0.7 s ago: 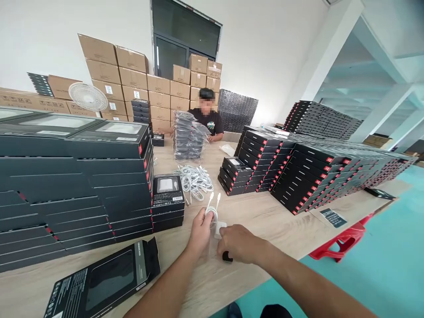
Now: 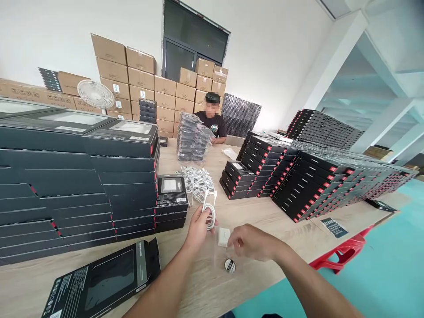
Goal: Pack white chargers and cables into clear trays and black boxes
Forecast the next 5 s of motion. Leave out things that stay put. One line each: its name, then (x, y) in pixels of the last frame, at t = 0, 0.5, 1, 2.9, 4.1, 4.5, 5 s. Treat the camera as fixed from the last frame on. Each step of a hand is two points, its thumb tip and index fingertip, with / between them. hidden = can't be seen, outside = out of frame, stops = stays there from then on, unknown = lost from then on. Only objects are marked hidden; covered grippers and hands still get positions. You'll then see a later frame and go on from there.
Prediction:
coiled white cable: (209, 213) (220, 209) (225, 207) (219, 210) (212, 215) (212, 221) (226, 214)
left hand: (212, 208)/(212, 212) (220, 216)/(213, 208) (220, 210)/(217, 224) (219, 211)/(219, 217) (217, 211)/(214, 217) (220, 214)/(215, 220) (226, 218)/(220, 224)
right hand: (234, 254)/(228, 252) (226, 202)/(228, 204) (243, 197)/(241, 202) unknown

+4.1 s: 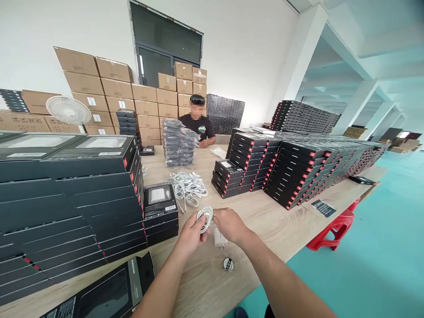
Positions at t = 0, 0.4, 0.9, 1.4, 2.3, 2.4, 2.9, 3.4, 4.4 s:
coiled white cable: (205, 219) (204, 226) (217, 216) (242, 218) (228, 227) (227, 229) (219, 230) (216, 232) (214, 233)
clear tray with white charger: (224, 249) (224, 249) (224, 249) (224, 247) (223, 214) (222, 215) (216, 216) (212, 220) (210, 221)
left hand: (208, 215)/(207, 221) (211, 217)/(208, 223) (217, 220)/(213, 227) (214, 254)/(209, 253) (224, 223)/(214, 225) (225, 224)/(215, 224) (218, 223)/(210, 222) (217, 227)/(211, 219) (217, 224)/(211, 208)
right hand: (212, 218)/(212, 227) (206, 216)/(200, 218) (220, 199)/(215, 206) (244, 200)/(243, 208) (239, 220)/(230, 212) (236, 222)/(228, 214) (220, 223)/(219, 215) (216, 223)/(213, 216) (223, 214)/(222, 207)

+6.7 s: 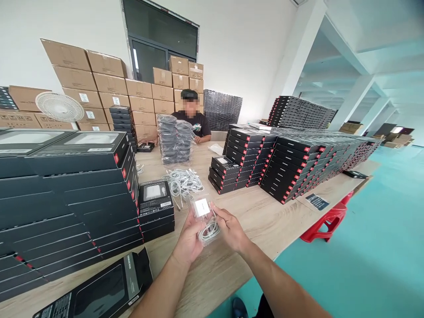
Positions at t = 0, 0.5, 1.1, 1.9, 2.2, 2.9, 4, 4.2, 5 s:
coiled white cable: (209, 231) (209, 231) (209, 232) (221, 255) (224, 262) (198, 233) hidden hidden hidden
clear tray with white charger: (205, 219) (205, 220) (207, 220) (223, 238) (228, 247) (212, 229) (221, 204) (215, 210) (213, 230)
black windowed box: (96, 291) (96, 291) (96, 291) (96, 291) (96, 291) (167, 274) (214, 218) (216, 220) (215, 231)
left hand: (209, 223)/(203, 200) (211, 223)/(207, 202) (208, 226)/(209, 200) (222, 242)/(230, 225) (174, 267)/(176, 238) (178, 293)/(182, 233) (222, 224)/(193, 197) (207, 219)/(188, 199) (201, 217)/(200, 212)

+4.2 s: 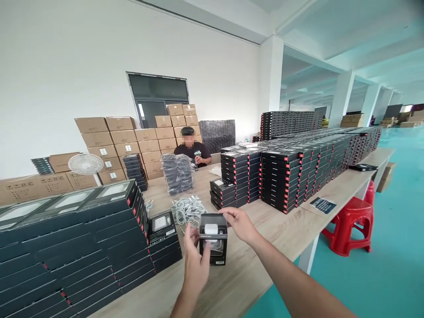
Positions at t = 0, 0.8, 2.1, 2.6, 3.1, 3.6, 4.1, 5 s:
clear tray with white charger: (213, 231) (211, 250) (212, 253) (193, 220) hidden hidden hidden hidden
black windowed box: (213, 240) (211, 250) (214, 264) (194, 225) (161, 220) stops
black windowed box: (223, 185) (223, 185) (223, 185) (223, 185) (223, 185) (217, 219) (216, 254) (209, 275)
clear tray with white charger: hidden hidden hidden hidden hidden (212, 214) (213, 252) hidden
left hand: (207, 240)/(190, 225) (200, 239)/(199, 235) (199, 231)/(199, 224) (196, 266)/(200, 265) (211, 256)/(216, 256) (200, 230)/(208, 231) (217, 244)/(206, 227) (213, 294)/(216, 250)
right hand: (220, 216)/(220, 215) (217, 232)/(220, 229) (222, 228)/(216, 219) (199, 217)/(197, 213) (190, 212)/(189, 211) (222, 233)/(212, 225) (221, 277)/(220, 250) (226, 280)/(217, 261)

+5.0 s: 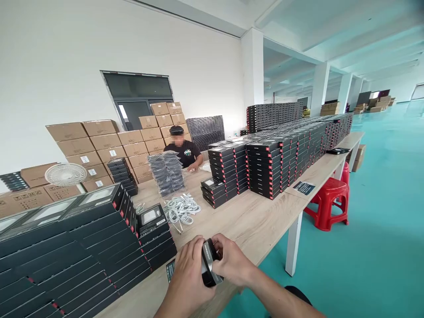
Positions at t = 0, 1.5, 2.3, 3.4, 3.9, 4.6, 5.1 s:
black windowed box: (202, 263) (130, 304) stops
coiled white cable: hidden hidden (195, 227) (202, 225) (203, 224) (203, 233) (198, 232)
left hand: (206, 279)/(207, 240) (172, 284)/(171, 252) (197, 225)/(201, 231) (201, 233)/(209, 236) (202, 231)/(201, 230) (196, 231)/(196, 248) (192, 229)/(192, 247)
right hand: (216, 265)/(208, 250) (221, 228)/(226, 232) (202, 231)/(202, 234) (204, 215)/(204, 217) (199, 213)/(204, 215) (208, 223)/(210, 227) (200, 223)/(205, 226)

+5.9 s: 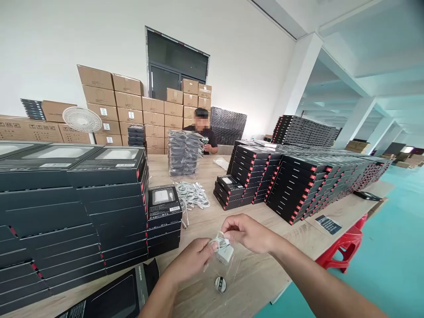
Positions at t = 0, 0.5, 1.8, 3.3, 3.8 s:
coiled white cable: (219, 243) (220, 243) (225, 245) (216, 234) (210, 239)
left hand: (219, 242)/(209, 259) (217, 249)/(207, 260) (221, 249)/(220, 250) (219, 231)/(218, 237) (215, 236)/(214, 237)
right hand: (223, 235)/(224, 238) (226, 229)/(226, 235) (236, 238)/(230, 244) (224, 226)/(223, 222) (219, 221)/(220, 231)

